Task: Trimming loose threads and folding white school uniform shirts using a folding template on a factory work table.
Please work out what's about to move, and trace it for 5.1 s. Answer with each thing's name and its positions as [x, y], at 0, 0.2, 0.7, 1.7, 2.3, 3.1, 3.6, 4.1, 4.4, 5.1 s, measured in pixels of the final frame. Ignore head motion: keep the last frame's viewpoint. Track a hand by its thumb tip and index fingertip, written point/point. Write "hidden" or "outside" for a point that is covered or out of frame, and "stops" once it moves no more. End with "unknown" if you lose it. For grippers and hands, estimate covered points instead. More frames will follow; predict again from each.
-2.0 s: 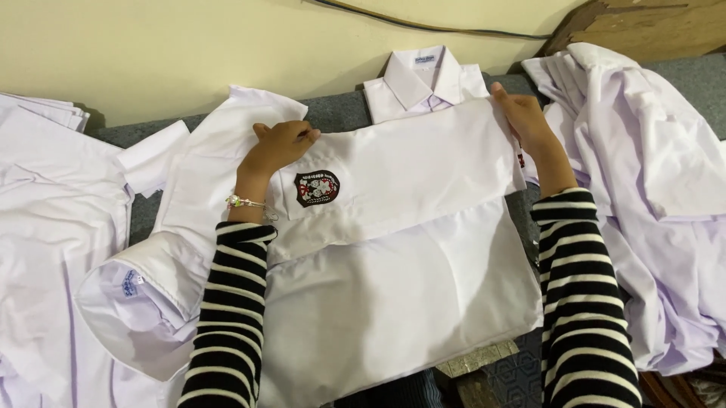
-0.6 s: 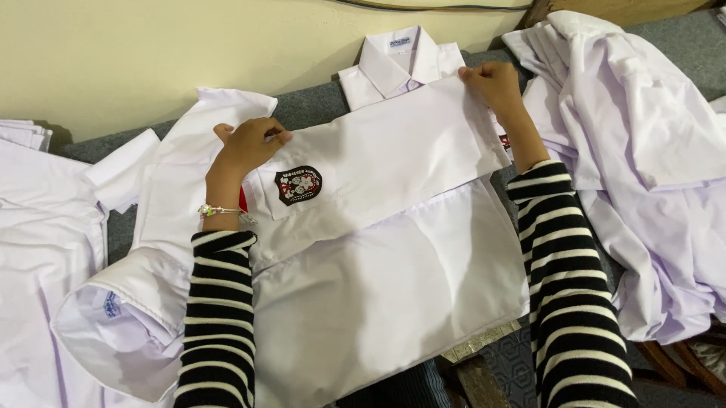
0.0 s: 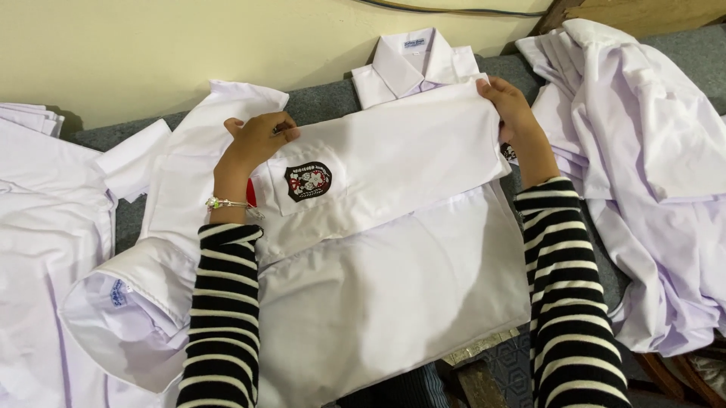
left hand: [298, 131]/[295, 132] [300, 140]/[294, 131] [298, 144]/[293, 130] [329, 129]/[318, 136] [328, 129]/[319, 134] [321, 130]/[315, 135] [326, 132]/[320, 132] [341, 233]/[330, 224] [335, 245]/[326, 244] [348, 255]/[333, 250]
right hand: [477, 80]/[477, 80] [479, 81]/[480, 77] [472, 100]/[482, 79] [486, 106]/[491, 101] [504, 173]/[532, 127] [443, 117]/[448, 100] [444, 117]/[451, 99] [442, 117]/[448, 97] stops

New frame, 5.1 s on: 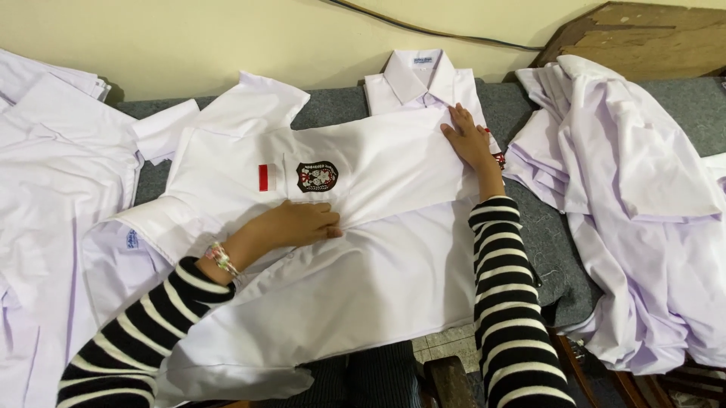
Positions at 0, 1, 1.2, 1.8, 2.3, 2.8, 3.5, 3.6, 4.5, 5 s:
left hand: [341, 232]/[328, 229] [340, 164]/[334, 139] stops
right hand: [441, 122]/[450, 106] [472, 120]/[466, 107] [468, 134]/[472, 128] [459, 171]/[459, 168] [458, 171]/[462, 169] [458, 174]/[459, 172] [520, 160]/[526, 153] [522, 160]/[532, 148] [496, 169]/[499, 177] [501, 188]/[511, 184]

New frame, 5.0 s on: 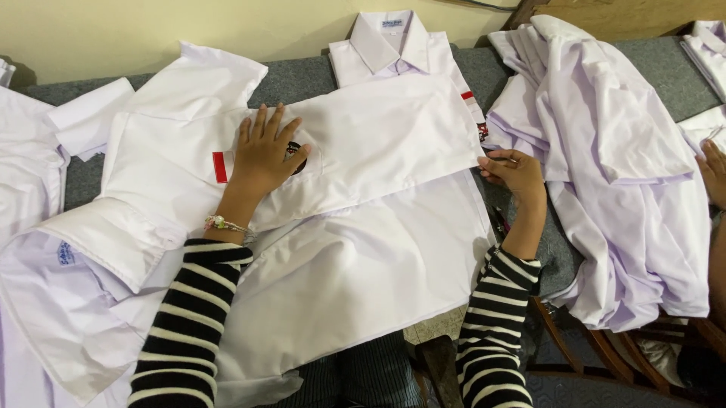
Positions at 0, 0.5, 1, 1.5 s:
left hand: [307, 147]/[298, 121] [306, 147]/[298, 121] [307, 146]/[298, 120] [301, 161]/[297, 142]
right hand: [480, 160]/[490, 155] [495, 148]/[502, 148] [468, 145]/[479, 148] [469, 136]/[462, 129]

